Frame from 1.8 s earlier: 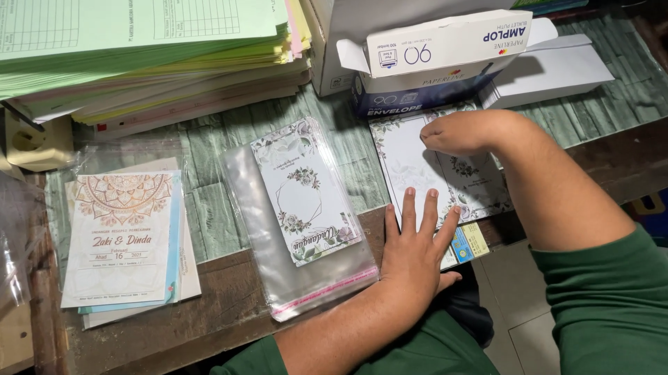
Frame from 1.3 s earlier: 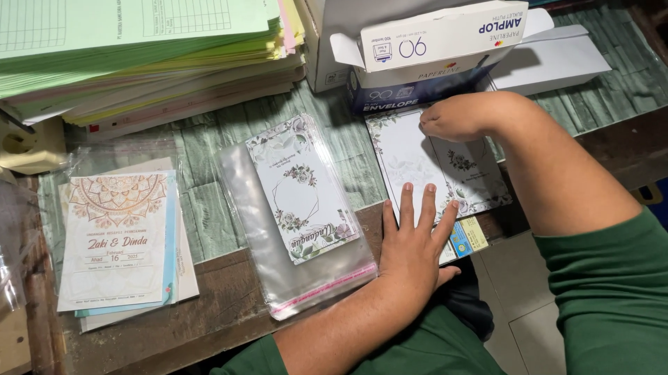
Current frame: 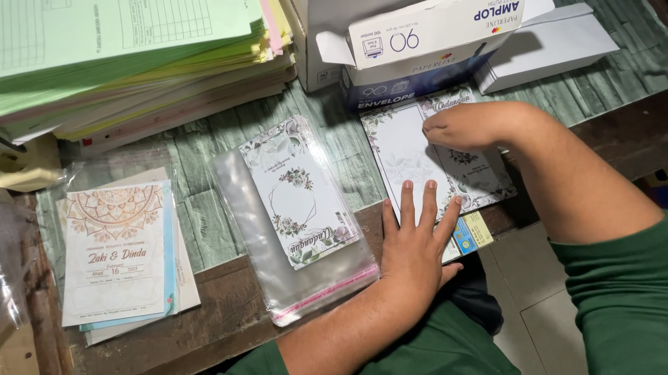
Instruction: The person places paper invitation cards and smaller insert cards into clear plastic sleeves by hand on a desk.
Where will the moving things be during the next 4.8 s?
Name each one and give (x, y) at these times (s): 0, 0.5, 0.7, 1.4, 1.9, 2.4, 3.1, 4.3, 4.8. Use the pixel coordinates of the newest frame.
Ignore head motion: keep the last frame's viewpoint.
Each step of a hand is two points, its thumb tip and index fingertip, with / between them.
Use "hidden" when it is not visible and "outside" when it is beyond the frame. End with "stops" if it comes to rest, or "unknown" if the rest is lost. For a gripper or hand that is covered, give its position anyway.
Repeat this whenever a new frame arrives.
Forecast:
right hand: (420, 136)/(429, 140) (417, 107)/(422, 113) (413, 111)/(427, 127) (420, 103)/(439, 119) (426, 109)/(435, 121) (408, 150)/(411, 110) (408, 152)/(421, 108) (411, 154)/(420, 123) (418, 164)/(425, 130)

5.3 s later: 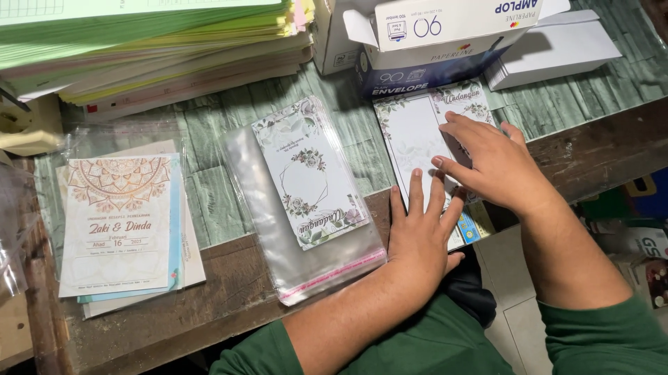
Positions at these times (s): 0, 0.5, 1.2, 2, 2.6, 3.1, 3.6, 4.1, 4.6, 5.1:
floral invitation card: (309, 173) (309, 173) (309, 173) (309, 173) (309, 173) (323, 133) (431, 56) (402, 69) (412, 69) (404, 79)
clear plastic sleeve: (309, 175) (309, 175) (309, 175) (309, 175) (309, 175) (333, 143) (399, 63) (377, 65) (381, 54) (380, 59)
left hand: (458, 257)/(458, 195) (461, 257)/(457, 196) (462, 257)/(461, 190) (478, 292)/(494, 215) (282, 156)/(283, 143) (267, 147)/(257, 133) (183, 140)/(221, 135) (261, 141)/(247, 129) (269, 147)/(261, 147) (228, 146)/(283, 132)
right hand: (434, 158)/(439, 127) (463, 162)/(445, 136) (476, 172)/(449, 157) (483, 183)/(463, 174) (333, 174)/(368, 157) (357, 151)/(357, 136) (391, 111)/(392, 87) (385, 126)/(383, 106) (381, 119)/(379, 96) (375, 137)/(368, 112)

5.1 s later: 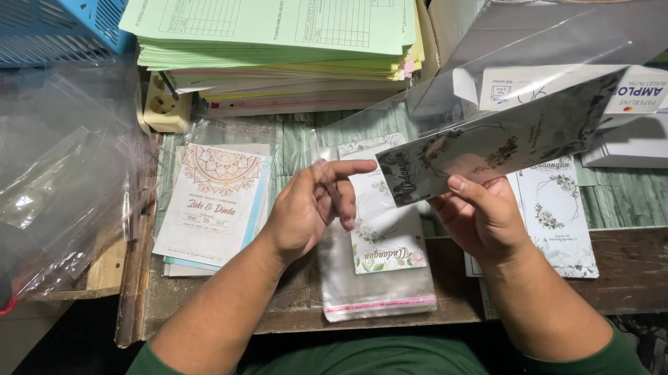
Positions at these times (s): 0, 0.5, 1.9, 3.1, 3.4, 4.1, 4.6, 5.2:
floral invitation card: (496, 141) (459, 155) (423, 135) (443, 146) (427, 153) (418, 147) (427, 167) (440, 199)
clear plastic sleeve: (478, 120) (464, 142) (378, 227) (50, 166) (42, 161) hidden hidden hidden
left hand: (323, 167)/(370, 165) (356, 193)/(351, 185) (381, 201)/(374, 189) (78, 172)/(13, 147) (41, 161)/outside (368, 167)/(361, 141) (428, 254)/(406, 159) (418, 264)/(411, 165)
right hand: (452, 187)/(450, 162) (451, 174)/(454, 154) (427, 178)/(419, 171) (460, 168)/(450, 142) (449, 172)/(441, 147) (437, 183)/(443, 142) (421, 219)/(428, 154) (417, 264)/(425, 155)

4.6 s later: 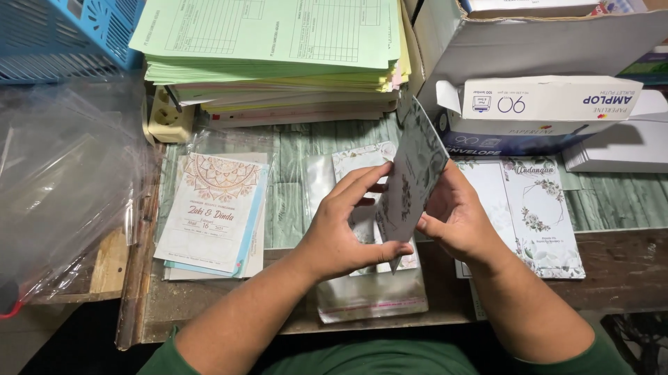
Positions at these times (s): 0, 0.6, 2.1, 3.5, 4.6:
floral invitation card: (411, 172) (423, 201) (422, 199) hidden (509, 222)
left hand: (411, 251)/(390, 163) (402, 261)/(392, 168) (393, 252)/(348, 140) (367, 210)/(354, 152) (374, 230)/(375, 172)
right hand: (406, 220)/(412, 159) (402, 261)/(408, 160) (523, 257)/(485, 234) unknown

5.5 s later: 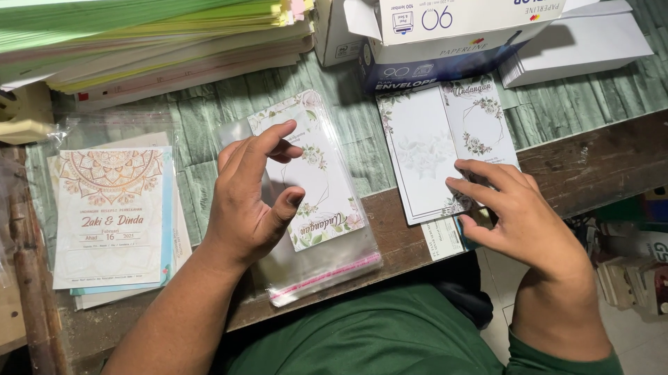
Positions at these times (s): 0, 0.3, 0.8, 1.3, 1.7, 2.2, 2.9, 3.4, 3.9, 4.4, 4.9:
floral invitation card: (447, 149) (446, 149) (449, 148) (450, 151) (450, 148) (457, 160) (472, 214) (477, 225) (491, 220) (539, 223) (515, 176)
stack of unfolded floral invitation cards: (447, 152) (447, 152) (447, 152) (447, 152) (448, 150) (456, 162) (466, 200) (473, 212) (486, 201) (533, 191) (528, 155)
left hand: (297, 194)/(293, 129) (295, 192)/(292, 128) (335, 193)/(327, 162) (463, 253)/(455, 190) (477, 244)/(454, 186) (472, 230)/(432, 166) (470, 281)/(424, 201) (455, 287)/(416, 209) (456, 285)/(413, 206) (464, 244)/(447, 196) (421, 192)/(409, 170)
right hand: (464, 217)/(447, 185) (465, 215)/(448, 195) (464, 215)/(448, 196) (478, 178)/(471, 166) (487, 167)/(508, 127) (517, 177)/(529, 136) (528, 249)/(541, 220) (535, 249)/(529, 230) (535, 244)/(534, 210) (570, 240)/(576, 204) (520, 199)/(598, 174)

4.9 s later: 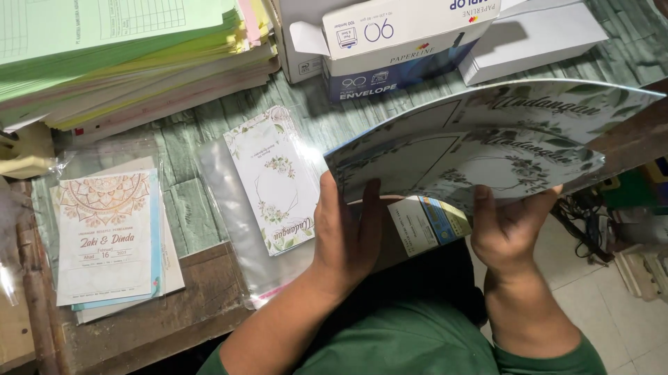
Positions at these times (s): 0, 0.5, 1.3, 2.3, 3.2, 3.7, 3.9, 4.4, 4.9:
floral invitation card: (464, 167) (471, 186) (476, 175) (483, 174) (483, 187) (466, 177) (454, 194) (432, 194) (427, 193)
stack of unfolded floral invitation cards: (475, 146) (471, 180) (476, 169) (484, 167) (483, 181) (468, 172) (456, 189) (435, 189) (429, 188)
left hand: (372, 189)/(357, 169) (391, 193)/(370, 174) (383, 194)/(384, 176) (380, 202)/(390, 175) (383, 206)/(380, 179) (386, 213)/(384, 184) (374, 213)/(365, 184) (373, 220)/(353, 186) (371, 215)/(348, 172)
right hand: (484, 189)/(547, 158) (491, 188)/(530, 166) (468, 188)/(503, 164) (464, 190)/(504, 167) (463, 190)/(505, 167) (487, 212)/(532, 219) (483, 225)/(517, 222) (462, 231)/(478, 203) (464, 222)/(481, 184)

